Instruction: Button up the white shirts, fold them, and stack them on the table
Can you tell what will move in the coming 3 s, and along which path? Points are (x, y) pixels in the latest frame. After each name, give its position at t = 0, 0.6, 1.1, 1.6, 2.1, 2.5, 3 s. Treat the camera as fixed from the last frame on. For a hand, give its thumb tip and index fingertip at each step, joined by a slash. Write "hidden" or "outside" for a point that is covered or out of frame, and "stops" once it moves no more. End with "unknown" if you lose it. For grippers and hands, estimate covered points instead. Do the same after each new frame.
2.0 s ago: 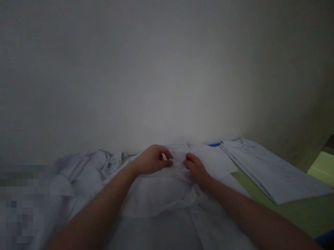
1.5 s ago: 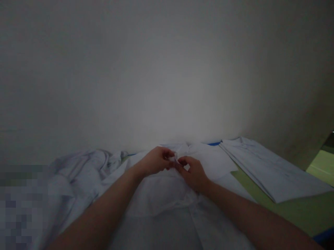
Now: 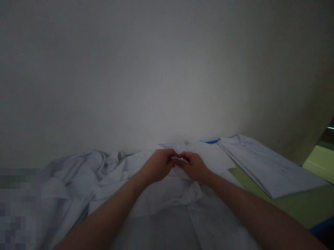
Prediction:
white button-up shirt: (175, 203) (175, 203) (173, 202) (174, 201) (174, 201) (171, 209) (176, 206)
left hand: (175, 161)/(179, 159) (175, 159)/(176, 162) (177, 164)/(174, 168) (175, 166)/(173, 168) (168, 156)/(163, 152) (154, 160)/(151, 156) (131, 211)/(133, 204)
right hand: (177, 162)/(175, 160) (177, 161)/(178, 163) (179, 168)/(180, 169) (179, 172)/(177, 171) (181, 167)/(180, 166) (191, 170)/(184, 166) (209, 151)/(210, 147)

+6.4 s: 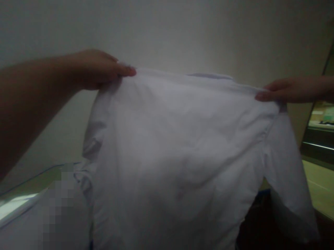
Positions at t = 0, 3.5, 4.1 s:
white button-up shirt: (180, 163) (189, 178) (180, 179)
right hand: (260, 96)/(264, 105) (231, 178)/(220, 168) (203, 146)/(202, 146)

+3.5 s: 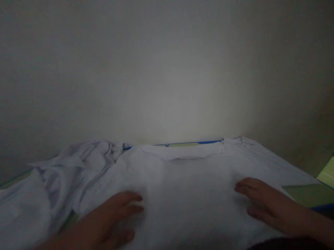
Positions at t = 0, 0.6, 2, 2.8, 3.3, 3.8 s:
white button-up shirt: (188, 198) (180, 186) (176, 194) (173, 211) (172, 212) (170, 213)
right hand: (254, 215)/(237, 193) (213, 148)/(211, 147) unknown

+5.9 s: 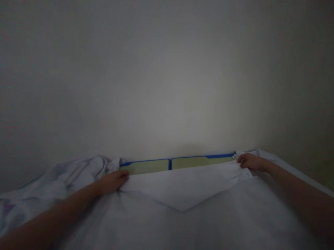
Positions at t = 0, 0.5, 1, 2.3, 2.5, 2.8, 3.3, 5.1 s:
white button-up shirt: (183, 212) (184, 212) (186, 215) (183, 213) (182, 215) (183, 218) (181, 219) (183, 237)
left hand: (128, 177)/(128, 179) (128, 181)/(132, 173) (159, 191)/(161, 176) (164, 186)/(165, 169) unknown
right hand: (240, 166)/(237, 163) (239, 162)/(234, 153) (201, 185)/(201, 169) (182, 182)/(183, 169) (215, 177)/(214, 165) (226, 177)/(226, 165) (223, 176)/(223, 165) outside

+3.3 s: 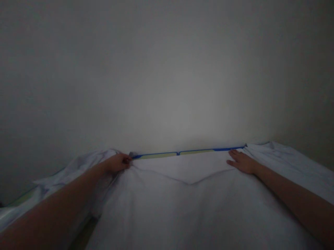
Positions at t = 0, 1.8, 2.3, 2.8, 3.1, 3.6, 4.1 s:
white button-up shirt: (188, 199) (190, 214) (180, 198) (178, 191) (179, 189) (179, 188) (181, 187)
right hand: (229, 163)/(229, 153) outside/(307, 236) (301, 193)/(294, 191) (259, 173)/(260, 174) (259, 174)/(261, 173) (240, 177)/(240, 171) unknown

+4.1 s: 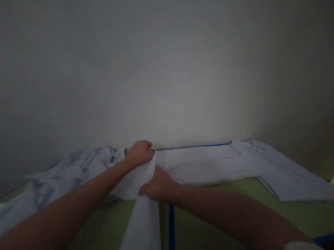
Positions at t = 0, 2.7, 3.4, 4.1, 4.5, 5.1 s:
white button-up shirt: (175, 172) (181, 162) (175, 166) (173, 171) (173, 171) (169, 168)
left hand: (150, 153)/(150, 157) (164, 154)/(159, 158) (134, 189)/(134, 168) unknown

